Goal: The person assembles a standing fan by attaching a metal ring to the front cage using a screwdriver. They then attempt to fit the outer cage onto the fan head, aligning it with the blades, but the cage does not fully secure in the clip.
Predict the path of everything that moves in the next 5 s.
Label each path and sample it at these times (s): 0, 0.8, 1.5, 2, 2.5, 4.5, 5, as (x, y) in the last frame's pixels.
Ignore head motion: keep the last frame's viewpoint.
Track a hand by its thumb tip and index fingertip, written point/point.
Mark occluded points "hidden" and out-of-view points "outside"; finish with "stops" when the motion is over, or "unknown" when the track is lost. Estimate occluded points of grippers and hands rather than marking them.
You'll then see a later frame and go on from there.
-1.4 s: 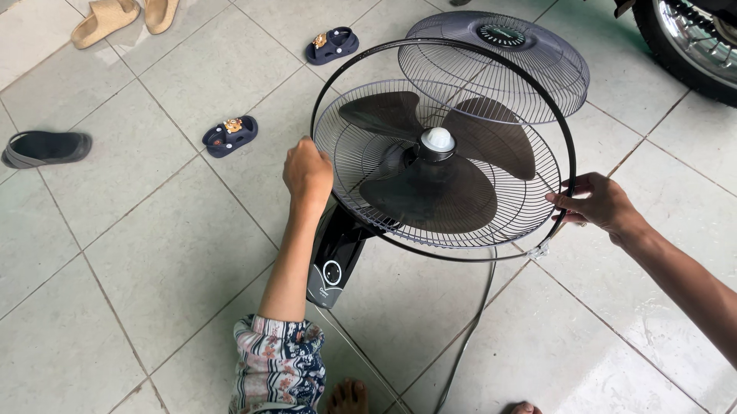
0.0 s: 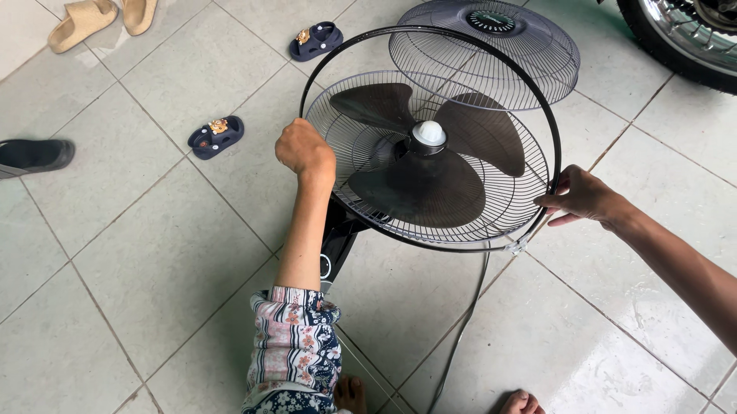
black metal ring: (431, 139) (434, 190) (438, 190) (515, 193) (577, 190) (605, 201) (605, 201)
black fan with blades and rear cage: (420, 161) (421, 154) (417, 151) (425, 142) (431, 131) (419, 134) (429, 143)
left hand: (309, 151)/(310, 145) (307, 151)/(312, 156) (310, 134)/(309, 160) (341, 139)/(322, 155) (366, 101)/(325, 125) (372, 214)/(325, 171) (380, 216)/(340, 181)
right hand: (539, 202)/(552, 188) (498, 124)/(499, 103) (546, 107)/(550, 107) (641, 132)/(632, 141) (698, 153)/(679, 162) unknown

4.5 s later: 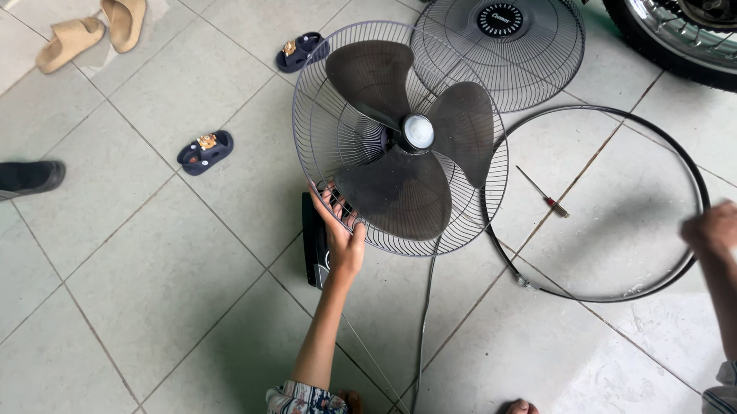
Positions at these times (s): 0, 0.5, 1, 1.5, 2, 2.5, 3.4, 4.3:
black fan with blades and rear cage: (403, 144) (412, 152) (393, 160) (380, 154) (378, 152) (376, 148) stops
front wire fan cage with logo: (497, 44) (497, 44) (497, 44) (497, 44) (497, 44) outside (512, 42) (541, 105)
left hand: (359, 224)/(310, 184) (367, 227)/(324, 194) (277, 139)/(282, 155) (257, 150)/(278, 159) (257, 152)/(270, 160) (255, 148)/(266, 157) stops

